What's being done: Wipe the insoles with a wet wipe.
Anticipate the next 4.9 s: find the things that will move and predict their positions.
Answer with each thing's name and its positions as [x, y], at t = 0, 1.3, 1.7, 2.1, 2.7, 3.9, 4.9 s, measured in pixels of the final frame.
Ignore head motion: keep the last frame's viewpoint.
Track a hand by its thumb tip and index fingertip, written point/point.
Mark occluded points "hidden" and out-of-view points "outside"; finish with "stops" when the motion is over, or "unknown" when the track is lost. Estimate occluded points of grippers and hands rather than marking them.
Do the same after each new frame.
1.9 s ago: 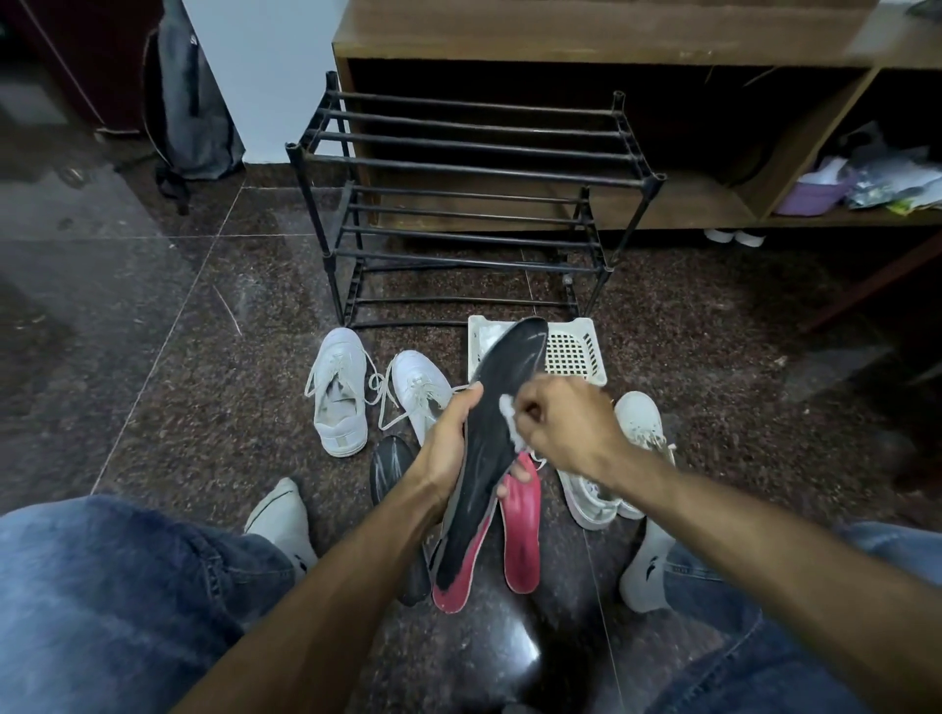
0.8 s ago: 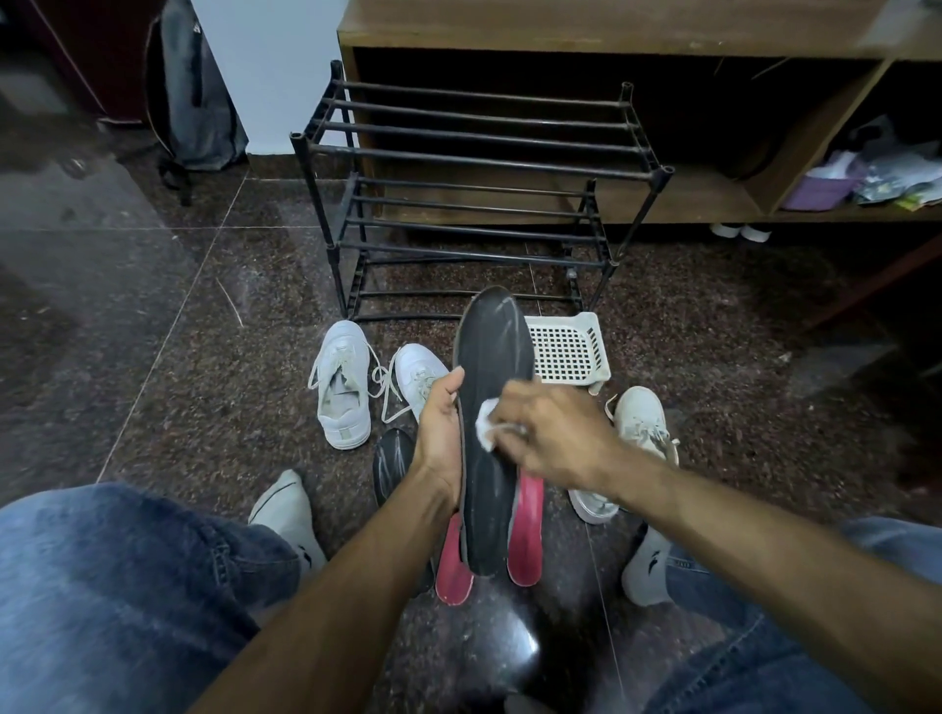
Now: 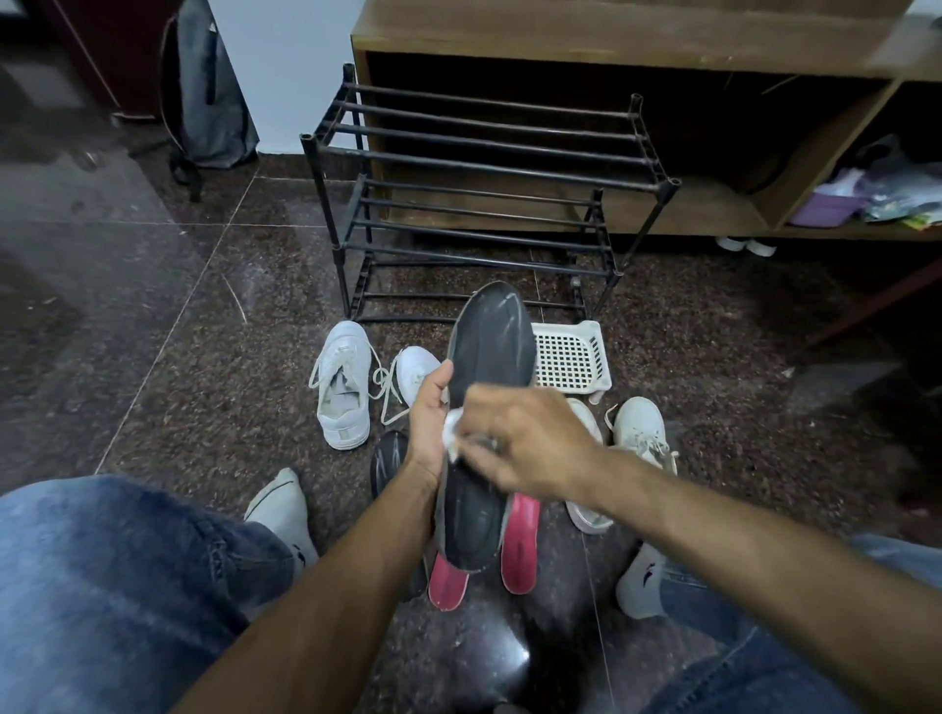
black insole: [483, 427] [476, 499] [472, 487] [474, 488] [468, 494] [484, 482] [472, 497]
white wet wipe: [453, 434] [510, 380] [504, 397] [495, 419] [526, 386] [503, 384] [507, 393]
left hand: [460, 365]/[497, 376] [492, 384]/[535, 402] [482, 370]/[525, 390] [487, 367]/[517, 383] [481, 369]/[528, 391] [473, 362]/[522, 380] [481, 359]/[547, 391]
right hand: [463, 438]/[475, 446] [509, 370]/[512, 375] [503, 390]/[505, 388] [494, 425]/[504, 426] [524, 378]/[529, 379] [502, 380]/[510, 386] [509, 390]/[519, 402]

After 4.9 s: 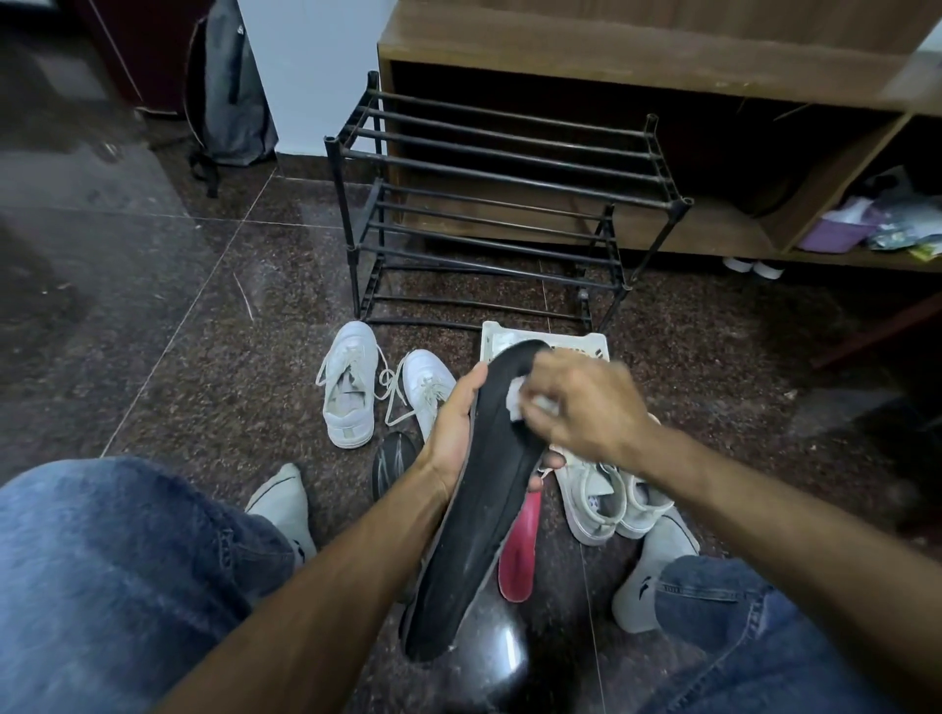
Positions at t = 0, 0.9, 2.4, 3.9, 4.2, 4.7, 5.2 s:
black insole: [480, 498] [470, 450] [475, 371] [493, 396] [491, 388] [487, 381] [474, 384]
white wet wipe: [518, 397] [482, 421] [449, 467] [486, 377] [479, 426] [497, 430] [500, 411]
left hand: [495, 362]/[557, 398] [431, 334]/[506, 349] [448, 350]/[509, 349] [472, 368]/[517, 375] [464, 376]/[511, 383] [460, 372]/[511, 378] [455, 370]/[498, 368]
right hand: [521, 395]/[530, 407] [490, 423]/[494, 432] [465, 477]/[471, 488] [488, 372]/[491, 380] [485, 426]/[489, 432] [510, 447]/[532, 452] [507, 399]/[503, 384]

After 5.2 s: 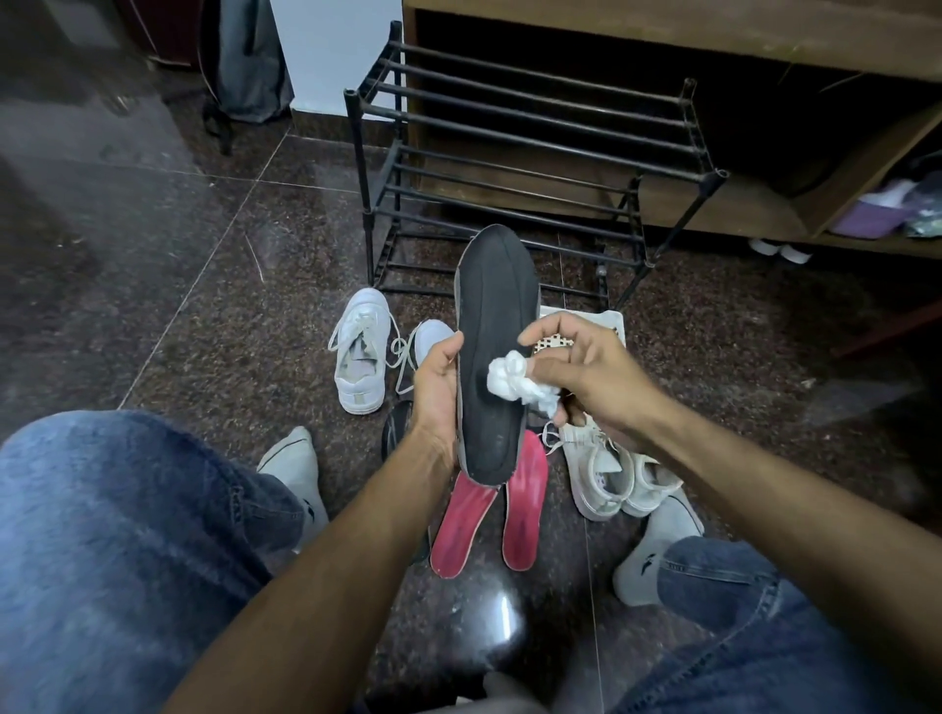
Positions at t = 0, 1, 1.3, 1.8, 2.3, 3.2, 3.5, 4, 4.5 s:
black insole: [492, 353] [484, 337] [499, 346] [497, 355] [503, 370] [499, 371] [486, 356] [470, 335] [464, 346]
white wet wipe: [518, 381] [491, 435] [502, 361] [494, 418] [494, 428] [508, 357] [504, 363] [498, 374] [476, 378]
left hand: [473, 338]/[516, 339] [459, 326]/[511, 331] [471, 334]/[519, 333] [473, 342]/[522, 344] [479, 357]/[525, 357] [485, 345]/[525, 359] [462, 339]/[512, 356] [448, 319]/[504, 336] [439, 334]/[493, 334]
right hand: [526, 370]/[523, 354] [519, 460]/[534, 452] [507, 365]/[521, 363] [516, 437]/[529, 433] [522, 452]/[539, 449] [511, 357]/[521, 353] [535, 455]/[543, 447] [500, 379]/[486, 360] [478, 375]/[472, 370]

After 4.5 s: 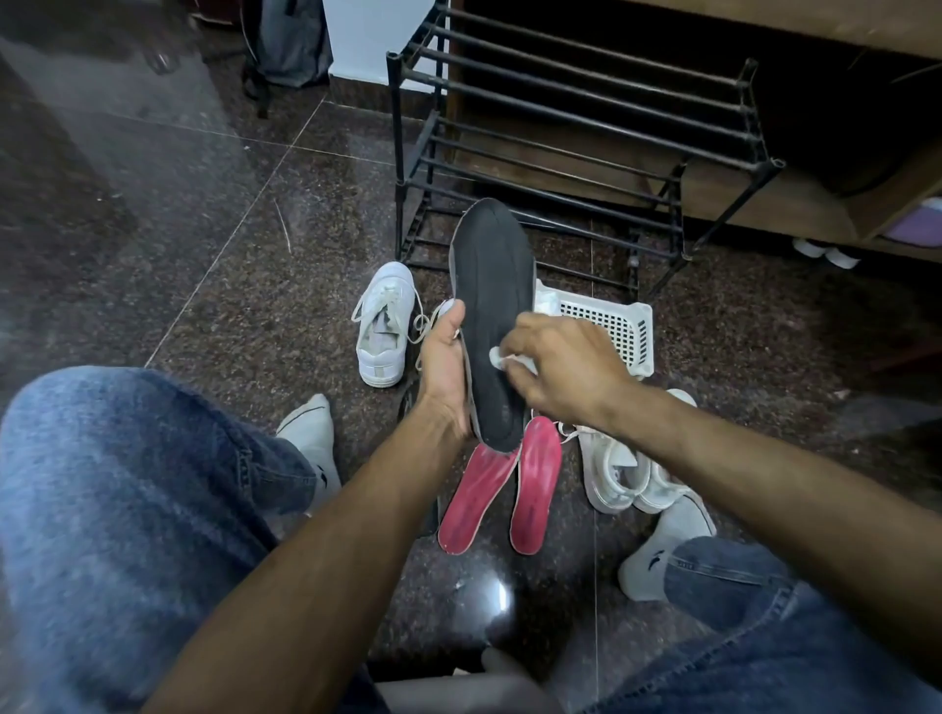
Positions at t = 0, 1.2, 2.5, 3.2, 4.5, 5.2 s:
black insole: [493, 324] [374, 453] [353, 451] stops
black insole: [411, 402] [411, 402] [432, 403] [534, 404] [589, 438] [585, 455]
white wet wipe: [502, 358] [492, 478] [476, 431] [533, 396] [550, 384] [546, 408]
left hand: [467, 310]/[523, 314] [371, 459]/[364, 465] [425, 451]/[426, 453] [503, 372]/[543, 379] [555, 370]/[599, 425] [541, 348]/[592, 379]
right hand: [505, 354]/[498, 350] [496, 478]/[499, 486] [468, 426]/[469, 420] [532, 395]/[530, 393] [558, 359]/[554, 367] [544, 413]/[537, 397]

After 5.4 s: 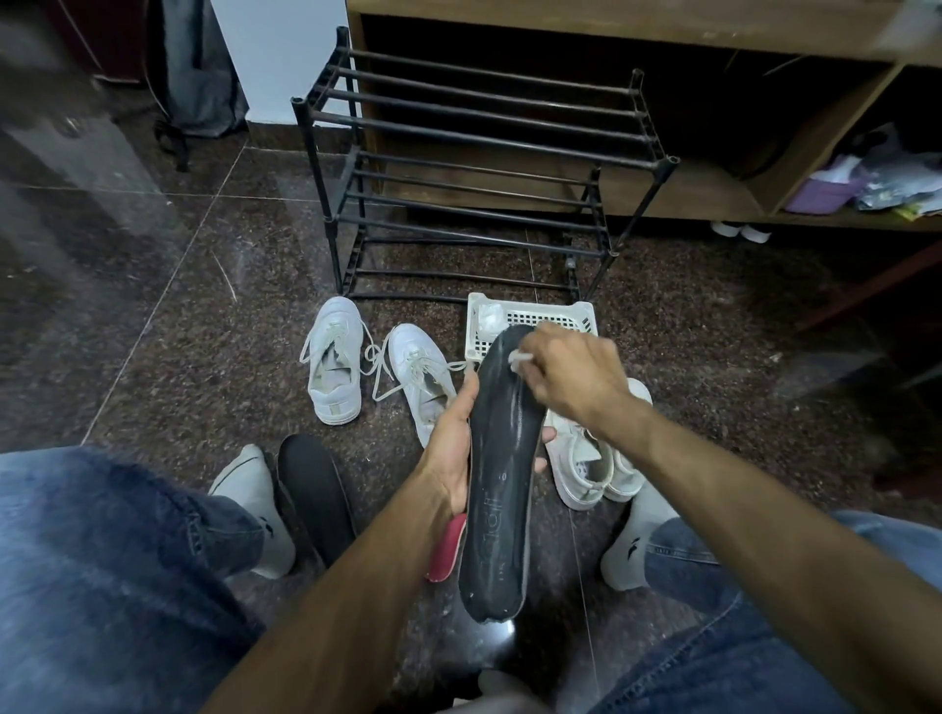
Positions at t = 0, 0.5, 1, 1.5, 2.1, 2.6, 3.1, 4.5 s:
black insole: [502, 471] [496, 486] [504, 487] [500, 495] [489, 491] [490, 501] [488, 507] [484, 467]
white wet wipe: [518, 359] [525, 363] [507, 406] [528, 370] [492, 476] [498, 384] [498, 377] [463, 405]
left hand: [483, 373]/[542, 401] [494, 381]/[543, 421] [501, 374]/[547, 400] [490, 374]/[539, 400] [476, 373]/[521, 393] [487, 378]/[535, 402] [503, 382]/[552, 416] [446, 355]/[496, 363]
right hand: [521, 352]/[519, 348] [528, 359]/[527, 358] [506, 407]/[506, 413] [527, 361]/[527, 359] [492, 471]/[484, 471] [503, 377]/[500, 379] [498, 377]/[498, 380] [467, 413]/[468, 418]

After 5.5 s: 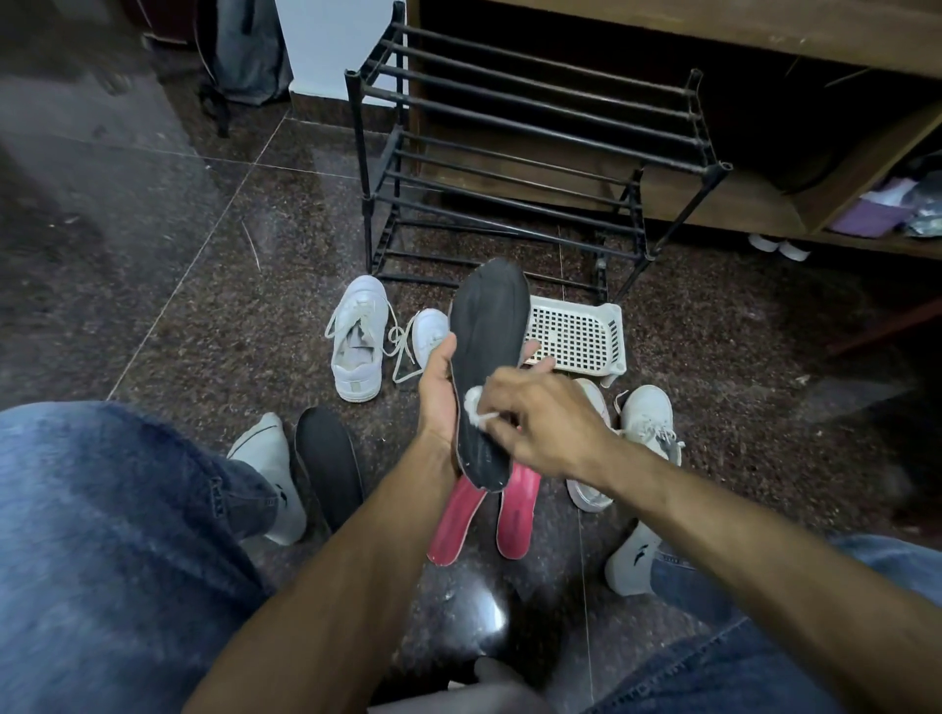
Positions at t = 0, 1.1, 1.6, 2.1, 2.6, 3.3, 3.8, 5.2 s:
black insole: [486, 372] [497, 374] [473, 349] [479, 369] [487, 375] [488, 373] [496, 377] [476, 351]
white wet wipe: [477, 408] [491, 378] [481, 417] [472, 412] [479, 440] [489, 401] [496, 416] [466, 424]
left hand: [463, 341]/[518, 343] [475, 340]/[522, 339] [448, 325]/[512, 319] [455, 342]/[513, 341] [461, 354]/[522, 355] [461, 352]/[514, 350] [468, 354]/[520, 358] [450, 334]/[504, 333]
right hand: [492, 421]/[484, 420] [502, 383]/[494, 389] [491, 426]/[477, 430] [483, 422]/[478, 428] [495, 456]/[483, 462] [499, 398]/[485, 404] [499, 409]/[490, 413] [484, 421]/[467, 429]

